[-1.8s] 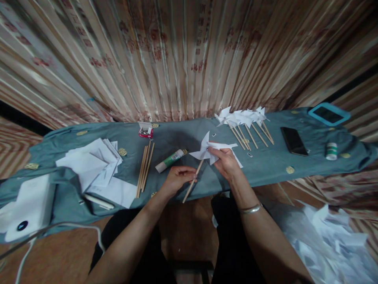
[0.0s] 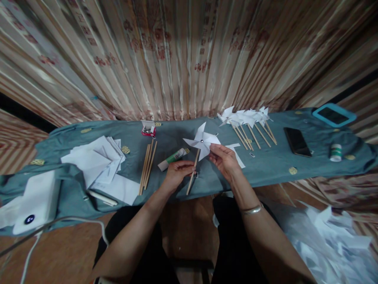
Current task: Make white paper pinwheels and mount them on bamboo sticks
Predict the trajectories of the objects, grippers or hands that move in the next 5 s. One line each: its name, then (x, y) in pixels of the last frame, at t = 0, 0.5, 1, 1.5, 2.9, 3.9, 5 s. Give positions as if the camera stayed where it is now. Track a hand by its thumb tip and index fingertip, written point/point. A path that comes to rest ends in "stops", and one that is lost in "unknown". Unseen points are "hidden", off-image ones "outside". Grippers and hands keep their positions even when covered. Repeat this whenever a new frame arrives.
right hand: (208, 147)/(211, 146) (206, 148)/(207, 147) (205, 150)/(207, 151) (195, 156)/(199, 161) (219, 143)/(217, 143) (211, 146)/(210, 143) (205, 149)/(205, 151)

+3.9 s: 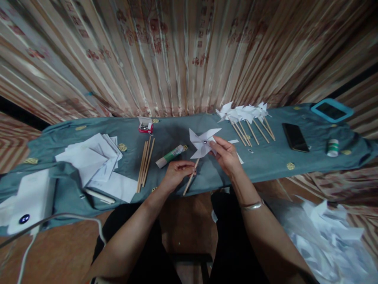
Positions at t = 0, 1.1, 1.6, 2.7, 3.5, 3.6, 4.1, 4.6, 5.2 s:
white paper pinwheel on a bamboo stick: (204, 146) (198, 141) (196, 139) (197, 139) (196, 139) (196, 138) (204, 144) (204, 145) (206, 147)
left hand: (198, 169)/(196, 166) (195, 165)/(193, 162) (193, 163)/(191, 160) (194, 164)/(192, 161) (193, 163)/(191, 160) (194, 164)/(191, 160) (197, 169)/(195, 166) stops
right hand: (210, 142)/(208, 139) (203, 145)/(203, 147) (209, 142)/(211, 152) (198, 148)/(205, 156) (202, 144)/(207, 155) (213, 138)/(214, 148) (214, 139)/(215, 140) stops

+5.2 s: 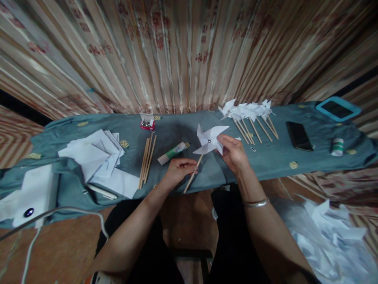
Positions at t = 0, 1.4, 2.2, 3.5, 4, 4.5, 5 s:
white paper pinwheel on a bamboo stick: (208, 144) (203, 140) (203, 140) (191, 134) (175, 128) (175, 118) (233, 109)
left hand: (199, 168)/(199, 165) (197, 164)/(195, 161) (197, 164)/(196, 160) (192, 158)/(189, 155) (181, 153)/(178, 149) (175, 150)/(173, 145) (178, 151)/(176, 146)
right hand: (217, 137)/(216, 138) (206, 143)/(208, 142) (200, 144)/(202, 147) (187, 159)/(192, 164) (174, 175)/(181, 176) (182, 158)/(187, 162) (243, 135)/(246, 137)

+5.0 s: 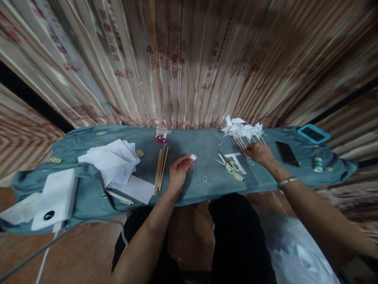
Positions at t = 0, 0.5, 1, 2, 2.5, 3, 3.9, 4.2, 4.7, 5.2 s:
white paper pinwheel on a bamboo stick: (234, 129) (232, 129) (226, 130) (225, 132) (225, 132) (225, 132) (225, 133) (226, 129) (231, 132) (230, 135)
right hand: (244, 150)/(246, 152) (242, 150)/(245, 151) (234, 150)/(237, 151) (240, 144)/(242, 145) (242, 142)/(244, 144) (236, 144)/(240, 145) (229, 146)/(231, 147) (233, 142)/(235, 144) (238, 146)/(241, 147) (236, 145)/(241, 146)

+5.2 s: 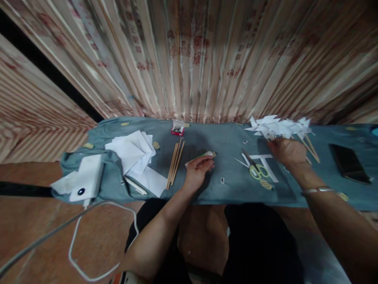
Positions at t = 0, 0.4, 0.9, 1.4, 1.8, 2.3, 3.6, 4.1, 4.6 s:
white and green glue stick: (200, 158) (200, 158) (200, 158) (200, 158) (195, 160) (189, 157) (190, 154) stops
white paper square: hidden hidden hidden hidden hidden hidden (155, 175) (211, 177) (223, 181)
left hand: (214, 161)/(213, 158) (214, 163)/(211, 168) outside/(262, 266) (221, 225)/(216, 240) (144, 160)/(141, 151) (128, 165)/(131, 162) (149, 170)/(152, 169) (212, 188)/(211, 188) (213, 190)/(217, 187)
right hand: (266, 144)/(273, 145) (215, 158)/(213, 154) (209, 162)/(212, 150) (211, 163)/(211, 149) (203, 162)/(196, 155) (197, 159)/(189, 149) (205, 160)/(199, 145) (232, 180)/(224, 165) (237, 191)/(231, 189)

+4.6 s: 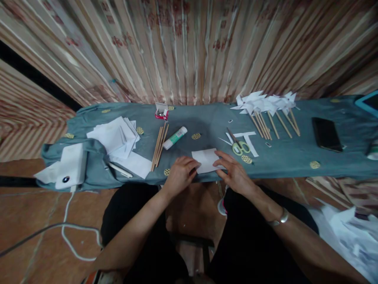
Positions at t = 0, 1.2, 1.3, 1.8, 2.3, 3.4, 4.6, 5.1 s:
left hand: (196, 169)/(200, 166) (199, 162)/(202, 155) (204, 167)/(209, 159) (210, 181)/(211, 164) (211, 182)/(211, 163) (208, 181)/(212, 165) (205, 167)/(206, 165) (199, 173)/(199, 172)
right hand: (218, 168)/(214, 167) (217, 159)/(220, 161) (217, 159)/(220, 161) (216, 156)/(219, 160) (215, 154)/(217, 159) (224, 160)/(224, 158) (222, 170)/(208, 164) (214, 171)/(211, 172)

